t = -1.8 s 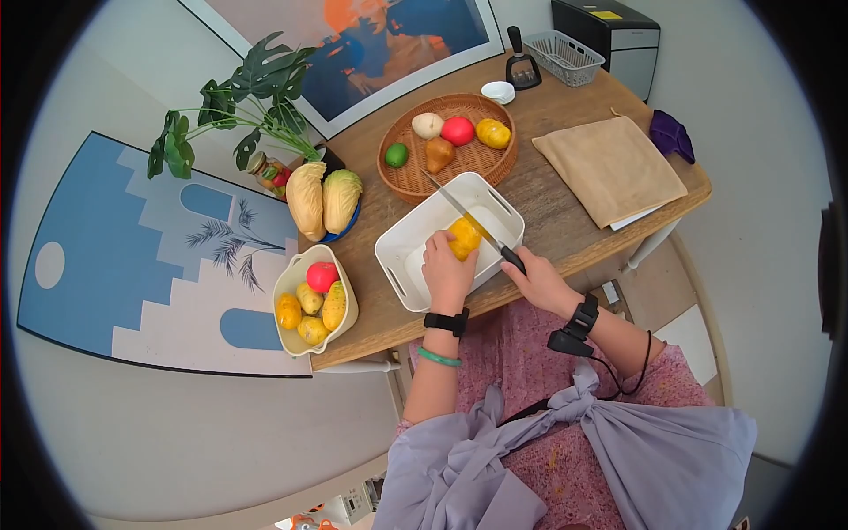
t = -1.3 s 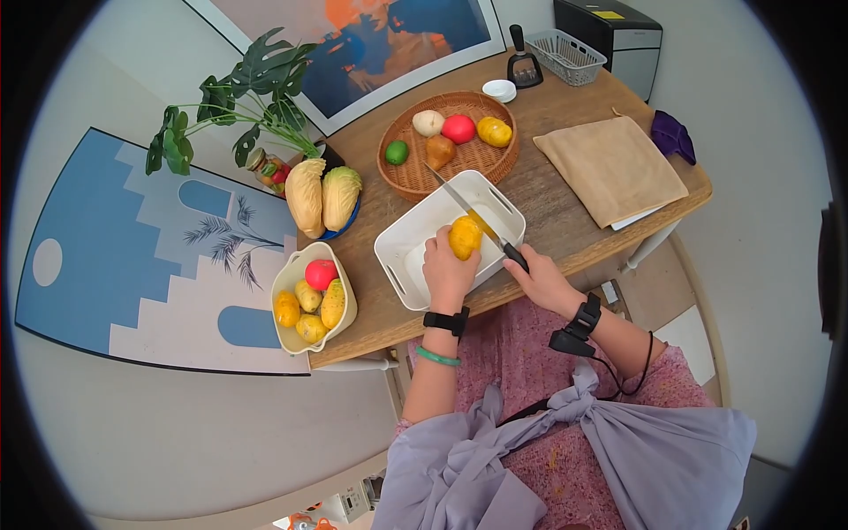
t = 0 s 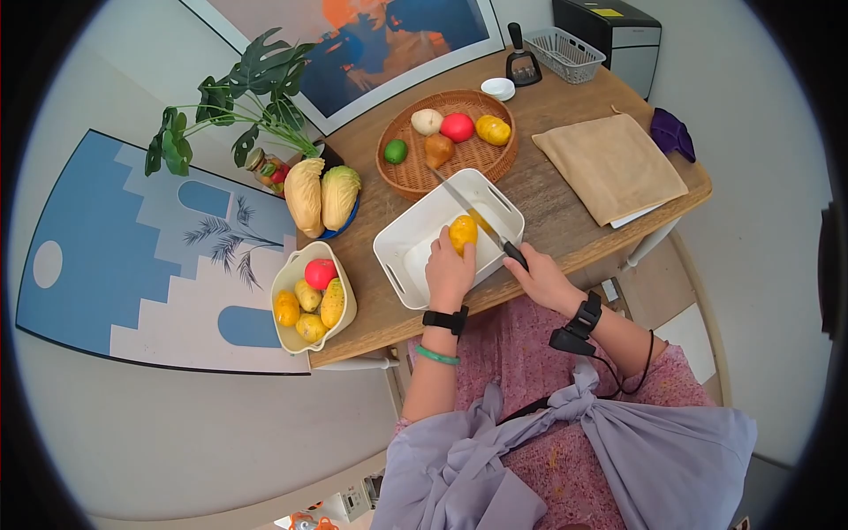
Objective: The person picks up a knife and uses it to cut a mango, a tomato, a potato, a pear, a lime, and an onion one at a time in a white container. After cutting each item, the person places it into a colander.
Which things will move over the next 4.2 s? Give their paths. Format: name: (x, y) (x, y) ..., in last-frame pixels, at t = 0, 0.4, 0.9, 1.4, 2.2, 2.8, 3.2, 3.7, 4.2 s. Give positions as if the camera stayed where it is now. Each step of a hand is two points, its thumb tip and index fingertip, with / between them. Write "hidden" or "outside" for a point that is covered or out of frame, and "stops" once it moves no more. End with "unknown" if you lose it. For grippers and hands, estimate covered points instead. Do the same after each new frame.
black-handled knife: (482, 223) (479, 226) (480, 221) (480, 223) (490, 212) (495, 210) (497, 208) (492, 213) (483, 220)
yellow mango: (462, 235) (467, 234) (463, 235) (467, 235) (480, 217) (482, 222) (486, 222) (485, 237) (468, 246)
left hand: (468, 245)/(445, 226) (472, 248)/(452, 221) (476, 250)/(448, 226) (472, 245)/(450, 232) (469, 246)/(447, 222) (499, 233)/(478, 209) (504, 228)/(486, 210) (486, 243)/(483, 225) (459, 256)/(463, 243)

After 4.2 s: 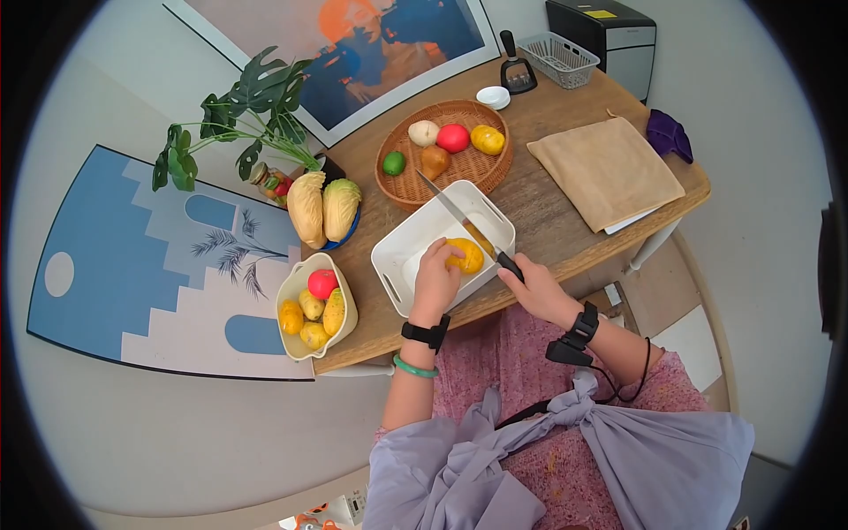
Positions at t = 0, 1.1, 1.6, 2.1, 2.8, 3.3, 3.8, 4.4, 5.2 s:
black-handled knife: (474, 231) (465, 239) stops
yellow mango: (462, 256) (450, 245) stops
left hand: (454, 266)/(457, 253) (448, 260)/(421, 238) (448, 260)/(420, 241) (447, 260)/(425, 242) (446, 262)/(427, 243) (443, 264)/(425, 241) (441, 264)/(423, 238) (435, 263)/(415, 236) (439, 259)/(428, 235)

